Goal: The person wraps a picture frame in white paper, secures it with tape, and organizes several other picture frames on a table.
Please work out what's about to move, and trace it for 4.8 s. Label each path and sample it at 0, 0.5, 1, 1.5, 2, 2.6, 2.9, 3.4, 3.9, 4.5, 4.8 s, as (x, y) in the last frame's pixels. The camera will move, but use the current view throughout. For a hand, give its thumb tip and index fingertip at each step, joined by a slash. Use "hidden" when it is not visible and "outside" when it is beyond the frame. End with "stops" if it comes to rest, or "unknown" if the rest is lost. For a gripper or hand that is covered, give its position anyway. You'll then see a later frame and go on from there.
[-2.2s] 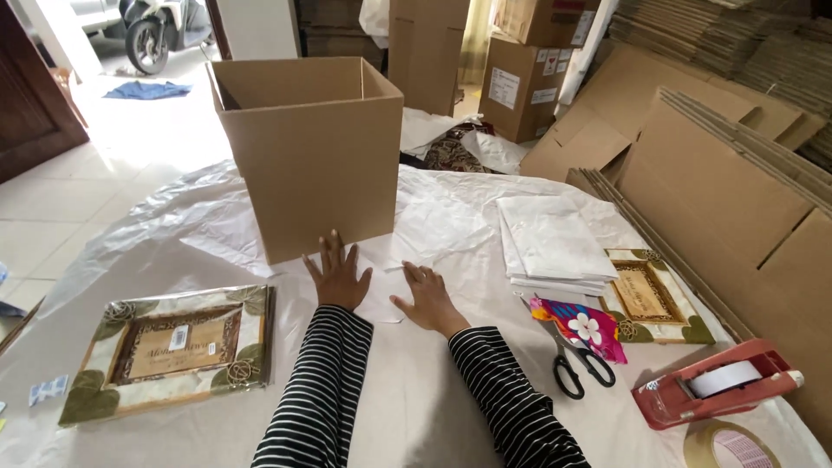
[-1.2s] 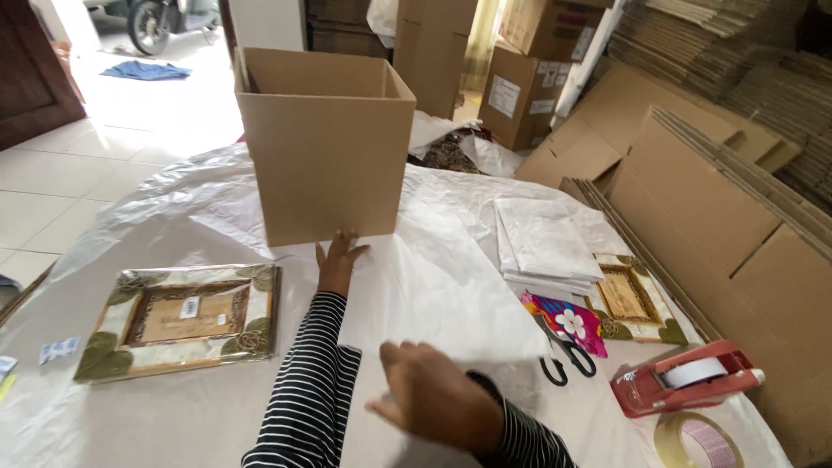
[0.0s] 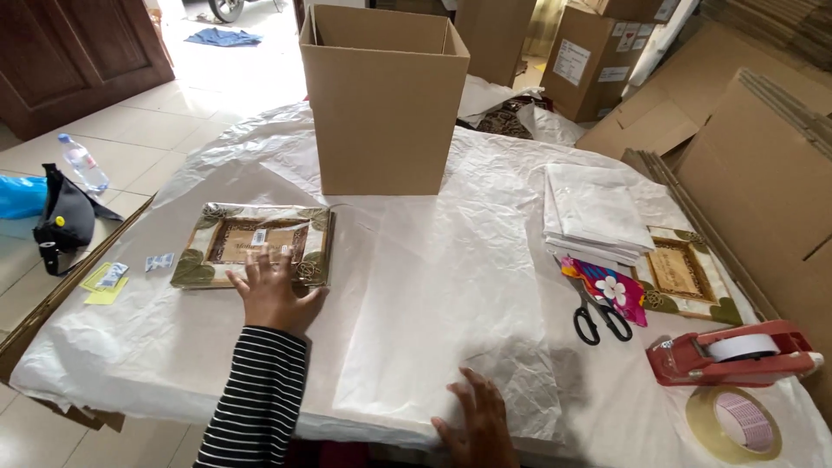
green-cornered picture frame with barcode sticker: (256, 242) (256, 241) (264, 247) (423, 305) (454, 315) (460, 313) (459, 303) stops
left hand: (327, 288)/(291, 247) (308, 280)/(294, 250) (300, 270)/(301, 254) (465, 358)/(469, 341) (482, 363)/(510, 344) (430, 373)/(432, 317) (432, 367)/(434, 316) (409, 366)/(395, 315) (404, 369)/(400, 316) (402, 354)/(402, 304) (405, 352)/(402, 305)
right hand: (435, 419)/(449, 390) (430, 420)/(446, 382) (430, 421)/(447, 383) (430, 421)/(453, 380) (439, 433)/(453, 378) (426, 438)/(448, 393) (461, 436)/(476, 400) (525, 418)/(559, 398) (532, 385)/(568, 372) (499, 371)/(520, 346) (511, 365)/(531, 341)

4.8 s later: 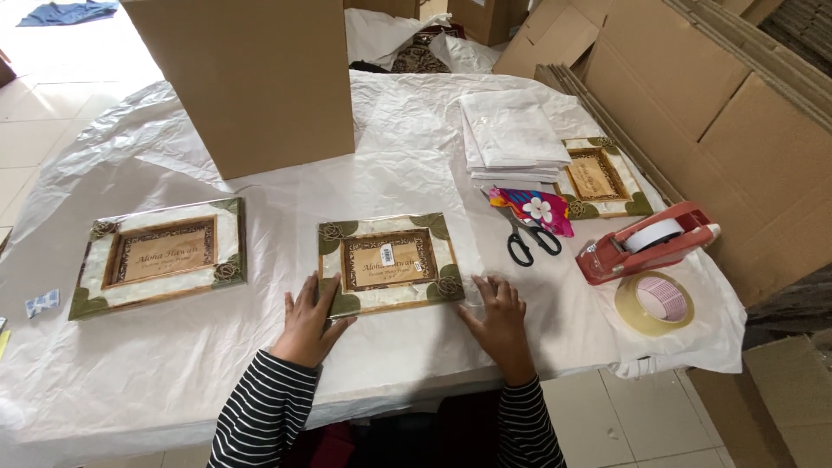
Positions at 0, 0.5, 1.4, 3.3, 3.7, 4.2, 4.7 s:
white wrapping paper sheet: (387, 250) (387, 250) (403, 219) (376, 214) (390, 229) stops
left hand: (354, 321)/(340, 275) (351, 328)/(328, 269) (459, 201)/(452, 181) (417, 143)/(421, 147) (466, 200)/(458, 167) (469, 242)/(454, 209) (467, 194)/(436, 171)
right hand: (458, 304)/(473, 277) (465, 302)/(498, 281) (460, 319)/(451, 306) (454, 338)/(455, 334) (460, 359)/(457, 336) (462, 366)/(459, 344) (454, 363)/(457, 348)

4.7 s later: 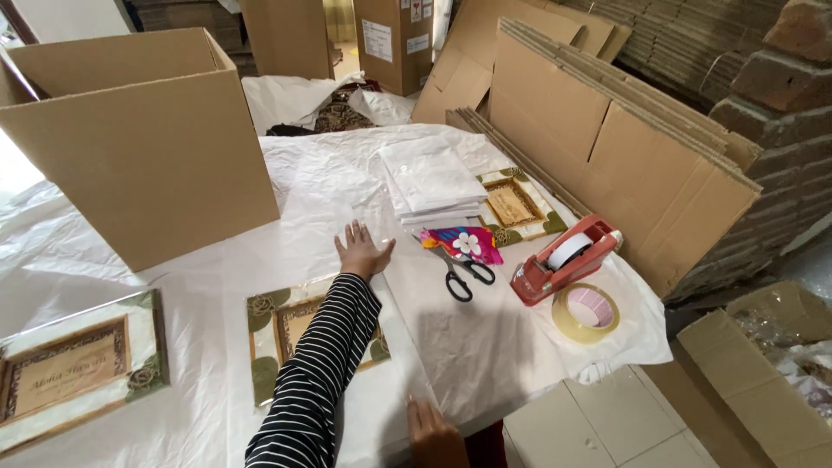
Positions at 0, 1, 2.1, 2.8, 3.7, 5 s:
white wrapping paper sheet: (318, 292) (322, 298) (304, 310) (304, 310) (306, 312) (316, 305)
left hand: (394, 240)/(362, 222) (397, 329)/(406, 301) (356, 331)/(348, 293) (253, 337)/(236, 311) (273, 291)/(237, 273) (232, 236)/(239, 236)
right hand: (410, 416)/(411, 398) (412, 413)/(412, 407) (375, 400)/(383, 345) (377, 400)/(384, 347) (377, 392)/(384, 346) (380, 386)/(388, 343)

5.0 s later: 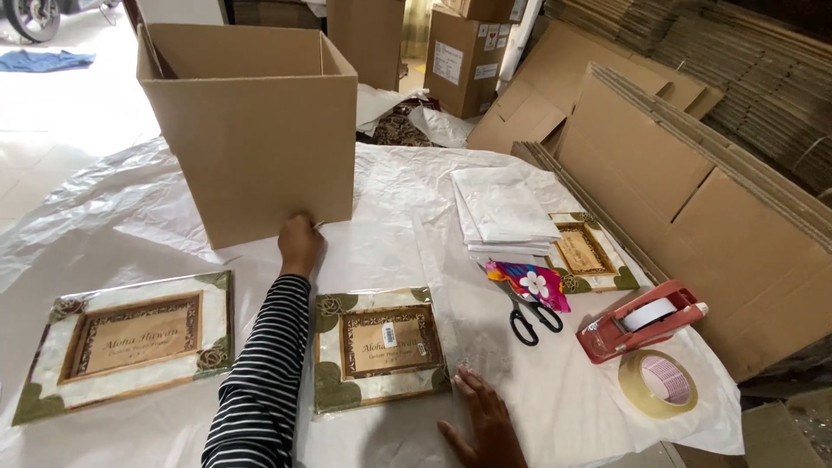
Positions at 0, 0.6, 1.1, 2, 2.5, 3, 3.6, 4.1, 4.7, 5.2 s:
white wrapping paper sheet: (374, 319) (376, 320) (375, 323) (380, 336) (383, 336) (383, 343) (383, 340) stops
left hand: (308, 235)/(314, 235) (321, 284)/(314, 270) (312, 358)/(301, 365) (334, 452)/(334, 440) (334, 443)/(337, 404) (305, 428)/(320, 420) (316, 453)/(330, 417) (322, 431)/(330, 418) (316, 379)/(312, 379) (320, 365)/(320, 368)
right hand: (441, 422)/(455, 378) (442, 426)/(456, 380) (444, 428)/(457, 379) (442, 432)/(454, 383) (443, 429)/(454, 383) (479, 413)/(470, 404) (472, 398)/(465, 395) (475, 387)/(465, 387) (465, 366)/(470, 377) (464, 350)/(462, 350)

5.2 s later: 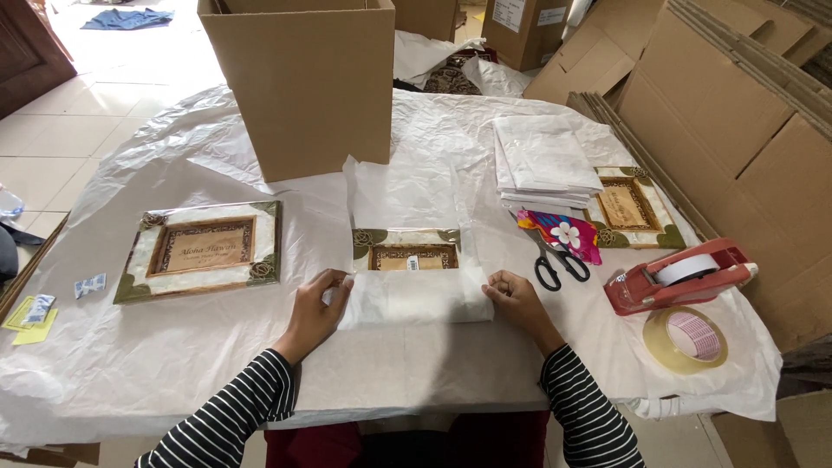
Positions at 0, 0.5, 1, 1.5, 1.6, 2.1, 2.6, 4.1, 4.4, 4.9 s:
left hand: (351, 280)/(351, 283) (353, 285)/(346, 260) (354, 285)/(351, 264) (356, 280)/(351, 267) (355, 280)/(351, 265) (353, 285)/(344, 240) (354, 283)/(347, 219) (360, 286)/(359, 222) stops
right hand: (488, 289)/(487, 289) (482, 288)/(484, 288) (483, 284)/(485, 286) (481, 281)/(485, 280) (481, 279)/(485, 276) (476, 283)/(477, 242) (470, 282)/(466, 226) stops

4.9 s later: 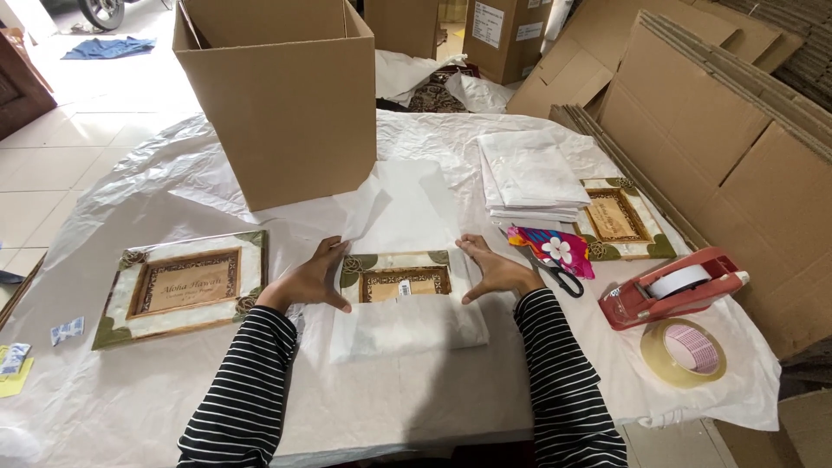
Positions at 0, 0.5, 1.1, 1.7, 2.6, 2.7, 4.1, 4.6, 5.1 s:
left hand: (353, 319)/(346, 244) (352, 321)/(344, 246) (355, 316)/(343, 244) (355, 316)/(343, 244) (348, 313)/(334, 237) (349, 314)/(320, 243) (352, 313)/(316, 233) (358, 311)/(339, 252) (357, 317)/(341, 248)
right hand: (462, 307)/(457, 244) (463, 307)/(457, 243) (462, 309)/(457, 245) (461, 310)/(457, 242) (459, 309)/(474, 229) (459, 308)/(472, 231) (458, 307)/(459, 248) (457, 306)/(457, 259) (456, 305)/(454, 256)

